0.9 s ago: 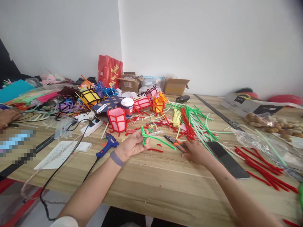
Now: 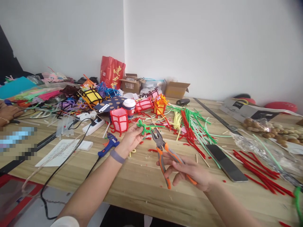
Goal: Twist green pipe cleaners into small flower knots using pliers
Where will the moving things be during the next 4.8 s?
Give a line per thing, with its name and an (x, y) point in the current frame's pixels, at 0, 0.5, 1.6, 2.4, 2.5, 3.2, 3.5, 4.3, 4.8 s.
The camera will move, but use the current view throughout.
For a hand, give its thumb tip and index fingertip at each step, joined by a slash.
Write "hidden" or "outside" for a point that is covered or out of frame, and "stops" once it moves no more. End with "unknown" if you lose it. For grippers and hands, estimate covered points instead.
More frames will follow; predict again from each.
green pipe cleaner flower knot: (143, 127) (153, 139) (144, 129) (152, 136) (152, 137) (153, 137) (152, 134) (155, 145) (159, 137)
orange and gray pliers: (162, 149) (164, 148) (159, 150) (162, 152) (162, 152) (162, 152) (158, 150) (160, 159) (163, 152)
left hand: (145, 127)/(141, 125) (156, 143)/(158, 139) (146, 129)/(144, 126) (155, 138)/(153, 133) (155, 138)/(153, 133) (155, 138)/(151, 134) (151, 131)/(148, 131) (173, 157)/(167, 167) (170, 157)/(172, 153)
right hand: (172, 163)/(161, 155) (167, 152)/(160, 158) (159, 164)/(159, 162) (160, 164)/(160, 165) (159, 163)/(161, 166) (158, 162)/(159, 163) (155, 151)/(150, 151) (152, 172)/(154, 177) (157, 160)/(156, 163)

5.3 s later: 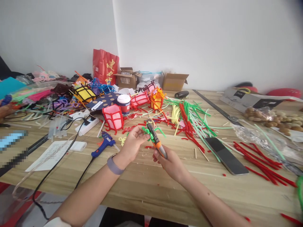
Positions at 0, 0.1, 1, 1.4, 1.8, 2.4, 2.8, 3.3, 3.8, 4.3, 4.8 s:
green pipe cleaner flower knot: (150, 132) (150, 134) (148, 136) (151, 134) (143, 137) (153, 129) (149, 133) (147, 135) stops
orange and gray pliers: (158, 144) (159, 146) (158, 150) (158, 151) (150, 160) (165, 143) (159, 143) (158, 144) (156, 147) (158, 146) (158, 144)
left hand: (153, 135)/(148, 131) (152, 135)/(146, 132) (145, 135)/(143, 129) (161, 152)/(162, 163) (165, 153)/(156, 159) (160, 148)/(161, 141) (152, 134)/(150, 129) (148, 135)/(147, 131) (147, 137)/(140, 133) (152, 137)/(147, 131) (150, 137)/(149, 134)
right hand: (152, 150)/(152, 154) (153, 151)/(153, 156) (153, 155)/(154, 163) (151, 161)/(151, 164) (149, 176)/(145, 180) (155, 152)/(158, 160) (160, 150)/(156, 138) (156, 155)/(152, 155) (152, 159)/(151, 160) (156, 151)/(158, 155) (156, 151)/(156, 154)

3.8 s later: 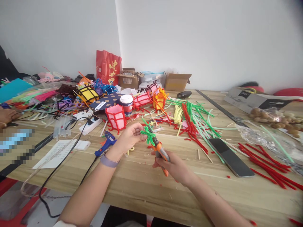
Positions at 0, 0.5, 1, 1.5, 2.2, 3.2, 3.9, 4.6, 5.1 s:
orange and gray pliers: (159, 147) (160, 146) (161, 144) (160, 146) (161, 146) (159, 149) (154, 164) (160, 149) (160, 141)
left hand: (150, 137)/(143, 133) (155, 138)/(150, 131) (153, 137)/(152, 135) (151, 137)/(147, 133) (152, 137)/(148, 130) (146, 142)/(148, 140) (164, 148)/(161, 161) (169, 159)/(168, 147) (158, 135)/(152, 131)
right hand: (155, 159)/(154, 160) (159, 152)/(161, 156) (158, 151)/(158, 154) (157, 154)/(155, 157) (158, 154)/(161, 160) (155, 158)/(155, 161) (149, 168)/(146, 174) (151, 164)/(156, 172) (165, 149)/(166, 150)

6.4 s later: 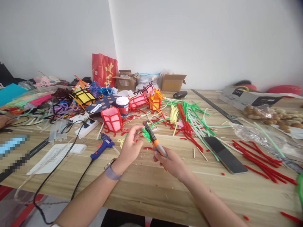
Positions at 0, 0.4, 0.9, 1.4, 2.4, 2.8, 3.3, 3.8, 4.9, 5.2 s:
green pipe cleaner flower knot: (147, 135) (145, 135) (145, 136) (146, 138) (147, 141) (147, 142) (155, 146) (153, 145) (153, 145) (153, 149)
orange and gray pliers: (156, 143) (156, 144) (156, 144) (155, 146) (162, 140) (172, 147) (173, 144) stops
left hand: (145, 139)/(144, 128) (148, 136)/(146, 133) (148, 138)/(148, 136) (146, 138)/(146, 136) unknown
right hand: (154, 152)/(154, 158) (155, 150)/(153, 145) (156, 151)/(154, 141) (152, 153)/(149, 154) (159, 146)/(158, 150) (175, 146)/(179, 151) (159, 145)/(157, 146) (158, 145)/(155, 148) (156, 147)/(156, 145) (152, 149)/(156, 152)

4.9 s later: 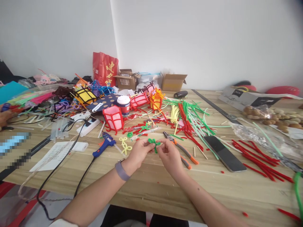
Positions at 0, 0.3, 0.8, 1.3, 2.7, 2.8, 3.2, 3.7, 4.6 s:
green pipe cleaner flower knot: (154, 144) (154, 148) (154, 143) (155, 143) (160, 146) (161, 148) (162, 149) (159, 144) (163, 150)
left hand: (158, 144)/(156, 145) (153, 148)/(155, 153) (158, 144)/(157, 141) (159, 143)/(155, 142) (162, 151)/(163, 148) (163, 152)/(165, 149) (163, 150)/(166, 148) (160, 145)/(160, 151) (163, 151)/(164, 153)
right hand: (157, 145)/(157, 144) (154, 147)/(157, 150) (154, 146)/(158, 148) (157, 146)/(155, 144) (163, 149)/(163, 150) (163, 150)/(163, 151) (164, 150)/(162, 146) (158, 151)/(161, 147) (160, 155)/(156, 146)

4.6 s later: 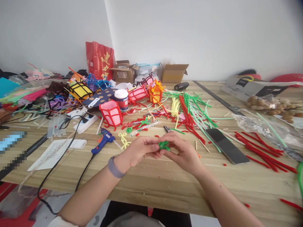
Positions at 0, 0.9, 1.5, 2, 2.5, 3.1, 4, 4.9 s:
green pipe cleaner flower knot: (164, 146) (159, 144) (161, 149) (163, 148) (164, 154) (163, 158) (162, 162) (161, 155)
left hand: (163, 148)/(165, 149) (158, 143)/(159, 138) (158, 149)/(162, 145) (160, 149)/(160, 145) (160, 152)/(159, 149) (160, 155)/(161, 153) (162, 159)/(163, 155) (163, 154)/(161, 153)
right hand: (161, 151)/(156, 142) (168, 149)/(164, 131) (165, 142)/(166, 150) (166, 144)/(166, 146) (165, 147)/(168, 143) (162, 144)/(167, 154) (158, 151)/(162, 159) (159, 150)/(159, 153)

